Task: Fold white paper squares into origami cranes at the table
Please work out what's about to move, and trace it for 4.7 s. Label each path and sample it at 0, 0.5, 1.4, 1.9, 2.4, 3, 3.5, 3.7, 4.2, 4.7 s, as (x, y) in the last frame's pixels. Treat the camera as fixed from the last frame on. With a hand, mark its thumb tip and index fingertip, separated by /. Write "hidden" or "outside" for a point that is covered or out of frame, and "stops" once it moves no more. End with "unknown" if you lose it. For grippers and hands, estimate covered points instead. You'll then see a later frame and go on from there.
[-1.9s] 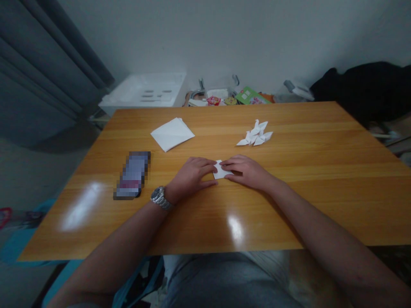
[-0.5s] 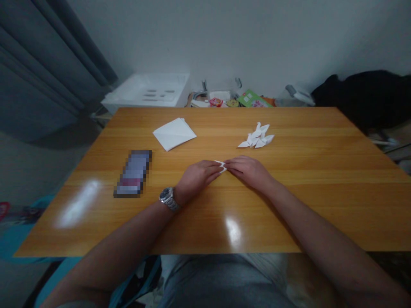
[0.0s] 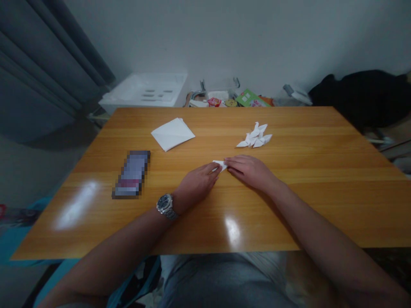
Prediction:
left hand: (217, 178)/(223, 169) (219, 180)/(224, 170) (221, 182)/(225, 169) (221, 182)/(226, 169) (222, 180)/(226, 168) (221, 179)/(225, 168) (221, 180)/(225, 169) (222, 180)/(225, 169) (221, 188)/(223, 170) (222, 188)/(221, 169)
right hand: (230, 169)/(223, 165) (231, 178)/(223, 164) (234, 173)/(227, 163) (236, 170)/(228, 161) (234, 174)/(226, 164) (234, 172)/(226, 162) (237, 167)/(231, 156) (232, 176)/(225, 161) (230, 180)/(223, 164) (228, 178)/(223, 162)

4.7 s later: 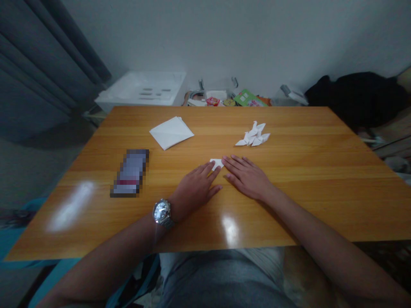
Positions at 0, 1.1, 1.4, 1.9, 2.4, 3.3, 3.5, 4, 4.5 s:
left hand: (220, 187)/(220, 168) (215, 178)/(216, 164) (216, 180)/(217, 164) (218, 182)/(221, 167) (218, 184)/(222, 168) (219, 189)/(227, 175) (220, 189)/(228, 176) (220, 187)/(227, 177) (218, 185)/(222, 171)
right hand: (227, 177)/(222, 161) (231, 180)/(222, 166) (231, 185)/(220, 170) (233, 180)/(222, 169) (229, 177)/(221, 164) (228, 178)/(221, 165) (229, 174)/(221, 165) (226, 162)/(224, 163) (224, 164)/(224, 159)

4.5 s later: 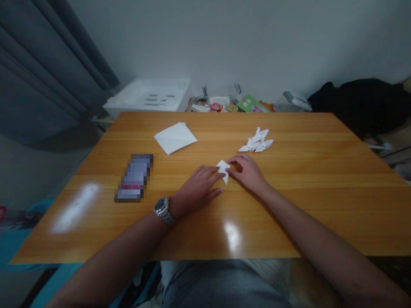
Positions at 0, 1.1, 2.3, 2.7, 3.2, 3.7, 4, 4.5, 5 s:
left hand: (221, 191)/(226, 176) (218, 167)/(219, 164) (224, 169)/(221, 166) stops

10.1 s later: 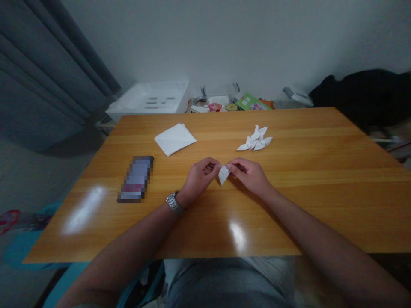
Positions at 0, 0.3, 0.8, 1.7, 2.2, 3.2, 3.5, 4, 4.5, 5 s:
left hand: (221, 167)/(220, 169) (219, 166)/(219, 169) (223, 169)/(221, 171) (224, 171)/(221, 168) (224, 171)/(221, 168) (223, 176)/(227, 168) (225, 181)/(228, 169) (225, 181)/(228, 170) (224, 176)/(223, 170) (224, 175)/(225, 162)

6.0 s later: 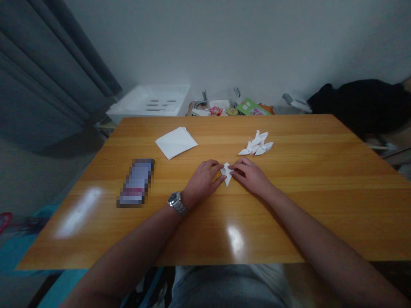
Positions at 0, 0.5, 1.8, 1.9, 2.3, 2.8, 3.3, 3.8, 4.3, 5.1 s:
left hand: (225, 177)/(225, 168) (223, 172)/(221, 172) (219, 177)/(224, 168) (219, 177)/(224, 168) (222, 178)/(230, 172) (221, 178)/(229, 174) (222, 179)/(229, 175) (222, 179)/(226, 172) (220, 177)/(223, 175) (220, 171)/(218, 175)
right hand: (231, 172)/(227, 169) (232, 173)/(227, 169) (235, 175)/(233, 174) (235, 175)/(232, 174) (233, 176)/(230, 178) (232, 183)/(229, 181) (231, 181)/(230, 183) (230, 179)/(231, 181) (230, 179)/(226, 175) (231, 173)/(231, 173)

